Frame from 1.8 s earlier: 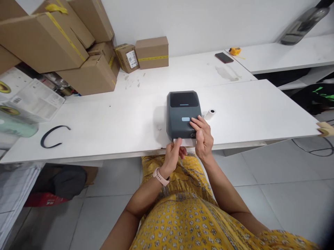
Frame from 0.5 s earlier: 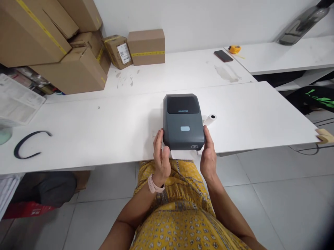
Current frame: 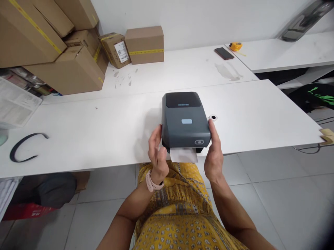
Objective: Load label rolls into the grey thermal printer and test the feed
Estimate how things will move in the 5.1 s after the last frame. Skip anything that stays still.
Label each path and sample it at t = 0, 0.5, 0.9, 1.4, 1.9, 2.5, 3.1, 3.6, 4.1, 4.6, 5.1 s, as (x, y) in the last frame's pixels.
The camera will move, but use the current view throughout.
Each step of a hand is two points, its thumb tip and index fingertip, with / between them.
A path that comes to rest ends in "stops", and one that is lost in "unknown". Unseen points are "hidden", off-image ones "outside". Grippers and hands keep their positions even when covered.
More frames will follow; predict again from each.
grey thermal printer with hinged lid: (185, 121) (181, 99) stops
large white label roll: hidden (180, 117) (180, 117) (177, 117) (220, 99) (207, 99) stops
small white label roll: (213, 119) (213, 119) (213, 119) (213, 119) (213, 119) (213, 119) (210, 120) (181, 118) (182, 121) (182, 123) (180, 125)
left hand: (161, 145)/(157, 127) (170, 118)/(162, 102) (167, 122)/(164, 102) (166, 122)/(165, 109) stops
right hand: (211, 150)/(211, 122) (214, 24)/(206, 8) (183, 77)/(183, 69) (172, 127)/(168, 112) (231, 101)/(213, 77) (205, 102)/(204, 89) (209, 124)/(207, 118) (182, 123)/(179, 117) (180, 125)/(176, 121) (174, 123)/(180, 123) (182, 96)/(178, 97)

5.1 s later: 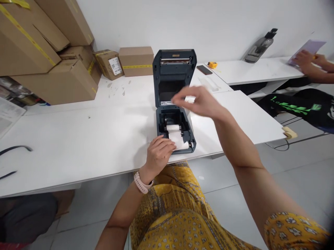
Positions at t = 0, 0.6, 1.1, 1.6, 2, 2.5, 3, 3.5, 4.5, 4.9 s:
grey thermal printer with hinged lid: (174, 104) (176, 113) (176, 125) (176, 124) (177, 125) (177, 125) (177, 125) (177, 125) (175, 108) (173, 104)
left hand: (174, 146)/(177, 149) (178, 155)/(182, 156) (180, 159)/(175, 149) (180, 158)/(174, 146) (177, 154)/(180, 169) (182, 154)/(180, 169) (173, 157)/(177, 173) (154, 150)/(151, 137) (161, 101)/(157, 88) (159, 85)/(159, 90)
right hand: (175, 103)/(171, 104) (200, 87)/(184, 82) (199, 149)/(184, 137) (198, 147)/(184, 137) (199, 158)/(192, 139) (198, 155)/(192, 137) (194, 147)/(182, 134) (193, 143)/(185, 130) (178, 111)/(176, 101) (170, 122)/(170, 126)

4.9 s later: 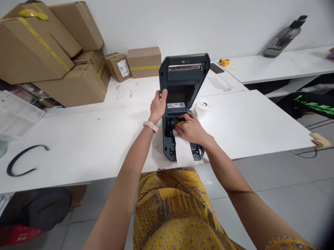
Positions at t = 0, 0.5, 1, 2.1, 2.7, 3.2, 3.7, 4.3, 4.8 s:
grey thermal printer with hinged lid: (181, 107) (181, 106) (181, 107) (178, 109) (179, 107) (180, 106) (180, 107) (180, 115) (182, 130)
large white label roll: (202, 110) (202, 110) (202, 110) (202, 110) (202, 109) (184, 123) (179, 126) (179, 127) hidden
small white label roll: (178, 131) (179, 130) (180, 131) (216, 124) stops
left hand: (165, 88)/(166, 93) (176, 123)/(164, 106) (175, 129)/(163, 109) (172, 128)/(161, 110) unknown
right hand: (176, 126)/(176, 130) (175, 130)/(176, 131) (174, 132)/(173, 130) (221, 123)/(219, 113) (200, 113)/(202, 104) (186, 133)/(178, 121) (173, 129)/(174, 122) (211, 75)/(192, 77) (209, 159)/(192, 142)

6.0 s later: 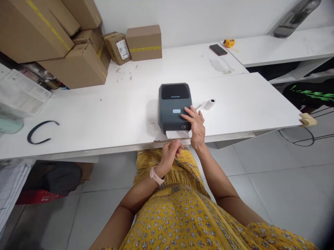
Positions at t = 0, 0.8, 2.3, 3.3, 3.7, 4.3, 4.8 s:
grey thermal printer with hinged lid: (175, 107) (175, 107) (175, 108) (175, 86) stops
large white label roll: (173, 104) (173, 104) (173, 104) (173, 104) (173, 104) (174, 104) (208, 76)
left hand: (180, 139)/(181, 149) (156, 132)/(166, 143) (157, 127)/(156, 117) (163, 101)/(161, 95) (163, 105)/(160, 93) stops
right hand: (194, 125)/(179, 117) (180, 116)/(173, 113) (195, 123)/(194, 113) (191, 24)/(187, 26) (186, 29)/(191, 9) (170, 113)/(168, 105) (213, 76)/(197, 56)

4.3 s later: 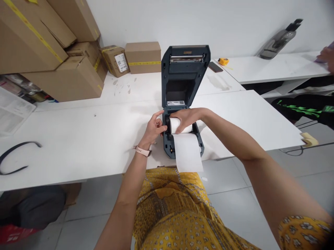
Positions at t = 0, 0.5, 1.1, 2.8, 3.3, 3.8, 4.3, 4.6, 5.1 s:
grey thermal printer with hinged lid: (181, 105) (180, 105) (180, 106) (181, 105) (180, 104) (179, 106) (184, 126) stops
large white label roll: (181, 125) (224, 102) (207, 104) stops
small white label roll: (215, 123) (215, 123) (215, 123) (181, 127) stops
left hand: (169, 127)/(164, 111) (169, 126)/(164, 111) (171, 125)/(164, 110) (168, 127)/(167, 113) (187, 145)/(186, 147) (188, 157)/(192, 158) (183, 163)/(191, 163) (187, 165)/(183, 152) (182, 165)/(178, 149)
right hand: (177, 135)/(173, 125) (234, 105)/(209, 79) (205, 108)/(205, 95) (175, 129)/(176, 128) (179, 131)/(179, 131) (205, 13)/(185, 45) (201, 145)/(188, 131) (200, 152)/(185, 137) (202, 152)/(198, 135)

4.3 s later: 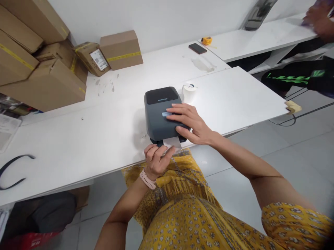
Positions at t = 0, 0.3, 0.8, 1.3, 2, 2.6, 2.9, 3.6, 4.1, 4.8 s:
grey thermal printer with hinged lid: (164, 115) (165, 117) (165, 117) (165, 117) (165, 117) (167, 110) (163, 106) (160, 95) stops
small white label roll: (164, 119) (164, 119) (164, 119) (164, 119) (164, 119) (164, 119) (164, 119) (164, 119) (165, 119) (204, 105)
left hand: (170, 150)/(176, 148) (174, 151)/(167, 139) (168, 151)/(161, 138) (174, 145)/(174, 154) (160, 147)/(167, 155) (146, 144)/(143, 133) (155, 132)/(147, 123) (155, 134)/(148, 124) (156, 116)/(147, 101) (156, 116)/(148, 101)
right hand: (178, 129)/(164, 118) (181, 136)/(166, 125) (184, 136)/(177, 121) (191, 143)/(186, 124) (173, 130)/(166, 124) (194, 129)/(191, 112) (178, 89)/(179, 56) (169, 18)/(170, 5) (163, 116)/(164, 120) (205, 110)/(200, 104)

